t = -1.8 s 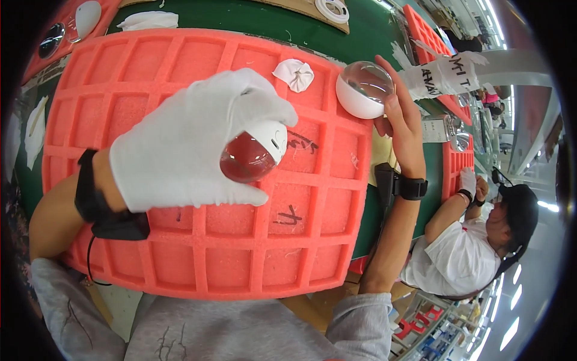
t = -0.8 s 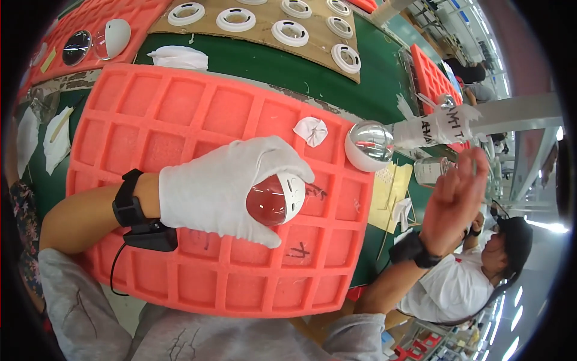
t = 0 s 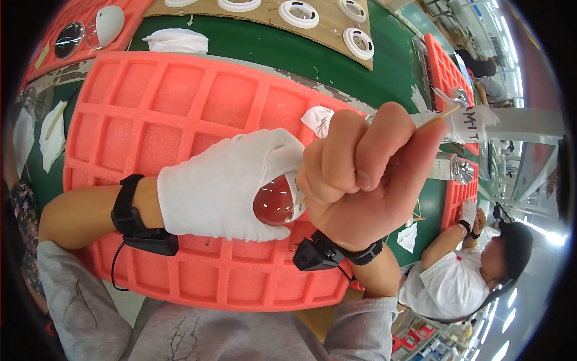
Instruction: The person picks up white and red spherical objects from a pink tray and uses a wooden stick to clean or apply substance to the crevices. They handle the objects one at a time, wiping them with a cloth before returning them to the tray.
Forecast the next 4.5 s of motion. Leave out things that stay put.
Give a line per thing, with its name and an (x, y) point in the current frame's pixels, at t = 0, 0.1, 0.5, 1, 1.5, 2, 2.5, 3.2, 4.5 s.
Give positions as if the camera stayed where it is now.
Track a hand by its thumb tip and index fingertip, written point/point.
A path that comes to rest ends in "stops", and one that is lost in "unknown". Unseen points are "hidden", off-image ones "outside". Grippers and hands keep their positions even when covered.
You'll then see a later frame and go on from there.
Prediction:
white and clear red sphere: (278, 199) (275, 200) (277, 202) (275, 204) (273, 205) (265, 221) (267, 213) (270, 201) (269, 185)
thin wooden stick: (431, 121) (431, 120) (415, 96) (416, 88) (435, 127) (429, 193) (321, 160) (440, 122) (282, 241)
left hand: (282, 229)/(301, 173) (280, 231)/(300, 175) (277, 230)/(305, 169) (276, 228)/(302, 178) (276, 225)/(305, 177) (292, 230)/(313, 180) (283, 231)/(302, 175) (281, 225)/(295, 175) (272, 223)/(300, 177)
right hand: (445, 129)/(370, 175) (443, 128)/(369, 179) (422, 103)/(377, 147) (425, 98)/(376, 151) (445, 137)/(377, 183) (434, 269)/(383, 275) (387, 138)/(336, 193) (434, 126)/(363, 183) (296, 213)/(290, 208)

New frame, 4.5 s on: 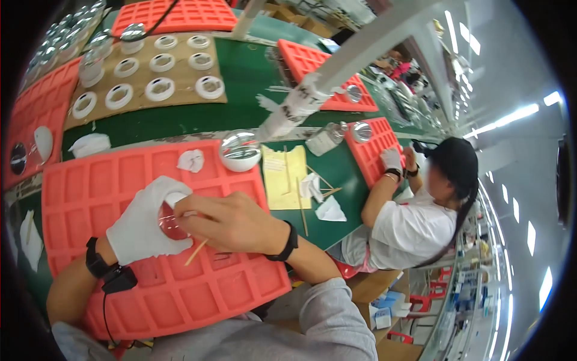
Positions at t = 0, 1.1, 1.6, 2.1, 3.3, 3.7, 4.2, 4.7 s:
white and clear red sphere: (174, 218) (174, 217) (175, 219) (172, 216) (187, 216) (184, 218) stops
thin wooden stick: (197, 251) (188, 253) (190, 238) (187, 215) (222, 209) (222, 211) (225, 207) (227, 204)
left hand: (190, 243)/(190, 203) (184, 244)/(189, 196) (184, 244)/(189, 202) (176, 228)/(179, 191) (194, 233)/(194, 198) (190, 238)/(190, 196) stops
right hand: (199, 229)/(189, 225) (204, 228)/(192, 216) (197, 227)/(199, 217) (188, 228)/(196, 221) (210, 224)/(220, 226) (209, 226)/(223, 226) (214, 219)/(227, 220) (206, 220)/(223, 221)

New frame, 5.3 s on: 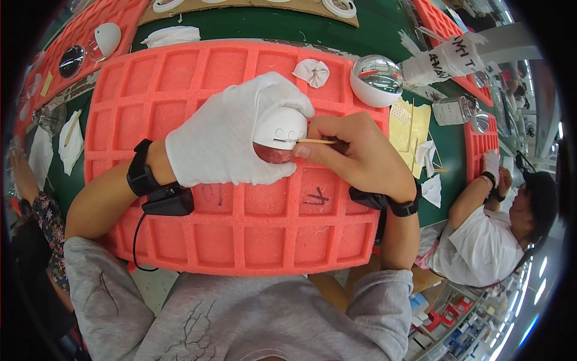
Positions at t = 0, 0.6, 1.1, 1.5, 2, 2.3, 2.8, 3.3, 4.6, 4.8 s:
white and clear red sphere: (279, 135) (276, 133) (276, 149) (258, 148) (239, 147) (229, 147) hidden hidden hidden hidden
thin wooden stick: (320, 142) (418, 26) (343, 35) (324, 42) (187, 22) (240, 1) (197, 67) (199, 84) (207, 153) (213, 77)
left hand: (281, 169)/(302, 115) (273, 167)/(300, 107) (278, 172)/(286, 138) (284, 168)/(294, 131) (237, 159)/(245, 133) (242, 174)/(241, 143) (268, 173)/(258, 166) (184, 147)/(215, 159) (285, 159)/(294, 120) (259, 173)/(273, 151)
right hand: (299, 156)/(318, 156) (429, 34)/(370, 94) (373, 29)/(310, 113) (285, 76)/(262, 125) (214, 60)/(229, 105) (245, 51)/(249, 95) (238, 95)/(252, 149) (239, 97)/(260, 148) (239, 153)/(265, 170) (244, 98)/(259, 149)

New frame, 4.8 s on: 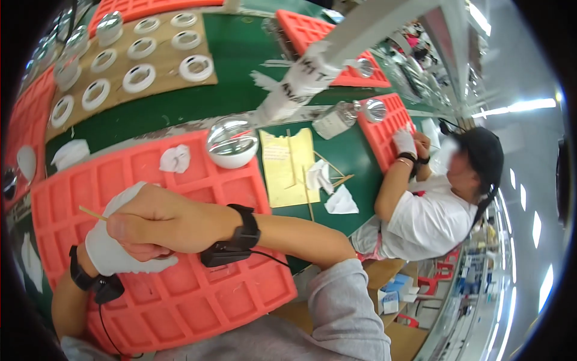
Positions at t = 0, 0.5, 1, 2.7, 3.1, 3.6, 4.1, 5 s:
white and clear red sphere: hidden (159, 235) (169, 225) (178, 234) (174, 231) (182, 229) (189, 232) (174, 227)
thin wooden stick: (96, 215) (139, 193) (193, 170) hidden (173, 241) (183, 236) (179, 241) (176, 171)
left hand: (170, 258)/(173, 236) (175, 254)/(172, 203) (178, 252)/(175, 209) (182, 251)/(184, 219) (181, 244)/(180, 210) (182, 244)/(182, 213) (182, 247)/(182, 211) (181, 250)/(182, 206)
right hand: (118, 227)/(149, 252) (132, 179)/(99, 149) (187, 217)/(164, 200) (214, 127)/(208, 200) (220, 137)/(206, 208) (245, 180)/(219, 228) (204, 211)/(200, 235) (164, 215)/(194, 236)

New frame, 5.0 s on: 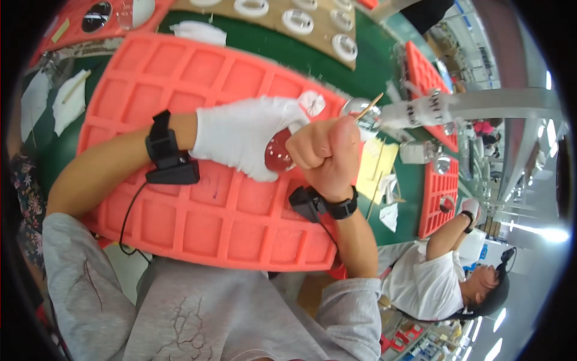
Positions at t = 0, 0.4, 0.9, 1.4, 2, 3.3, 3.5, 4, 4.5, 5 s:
white and clear red sphere: (281, 151) (288, 146) (290, 158) (286, 153) (287, 151) (302, 143) (300, 138) (298, 134) (301, 148) (279, 153)
thin wooden stick: (365, 110) (395, 118) (407, 164) (398, 112) (401, 159) (312, 168) (310, 157) (317, 158) (317, 165) (332, 158)
left hand: (274, 173)/(299, 139) (279, 170)/(303, 135) (277, 168)/(295, 148) (276, 168)/(302, 136) (275, 168)/(295, 144) (285, 173)/(300, 143) (285, 176)/(300, 135) (289, 183)/(306, 131) (282, 178)/(291, 145) (278, 190)/(304, 136)
right hand: (345, 131)/(322, 164) (386, 118)/(347, 150) (396, 166)/(339, 177) (393, 124)/(349, 158) (388, 166)/(329, 177) (317, 167)/(312, 153) (319, 162)/(312, 146) (318, 153)/(311, 138) (310, 157)/(312, 152) (301, 161)/(312, 165)

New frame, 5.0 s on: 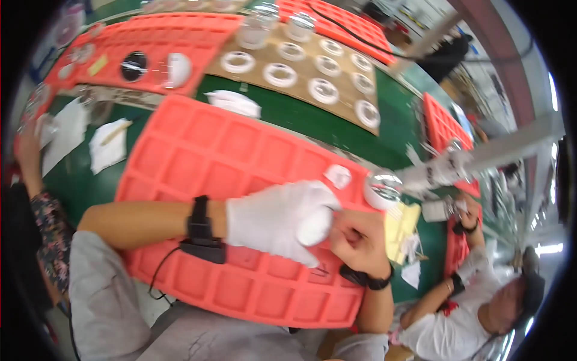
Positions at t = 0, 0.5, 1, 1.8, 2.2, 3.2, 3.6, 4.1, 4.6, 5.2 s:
thin wooden stick: (361, 231) (373, 225) (380, 214) (332, 238) (345, 257) (372, 198) (367, 201) (361, 204) (355, 207) (334, 214)
left hand: (312, 259)/(337, 213) (315, 255)/(337, 206) (315, 251)/(336, 205) (317, 246)/(334, 212) (315, 245)/(336, 215) (317, 250)/(340, 225) (289, 68)/(286, 39) (219, 25)/(209, 10) (212, 66)/(208, 67) (189, 62)/(196, 67)
right hand: (334, 234)/(343, 238) (340, 229)/(344, 233) (344, 219)/(344, 228) (320, 232)/(338, 226) (332, 225)/(341, 226) (363, 197)/(359, 208) (355, 197)/(351, 207) (355, 198)/(359, 203) (342, 205)/(346, 212) (323, 213)/(322, 214)

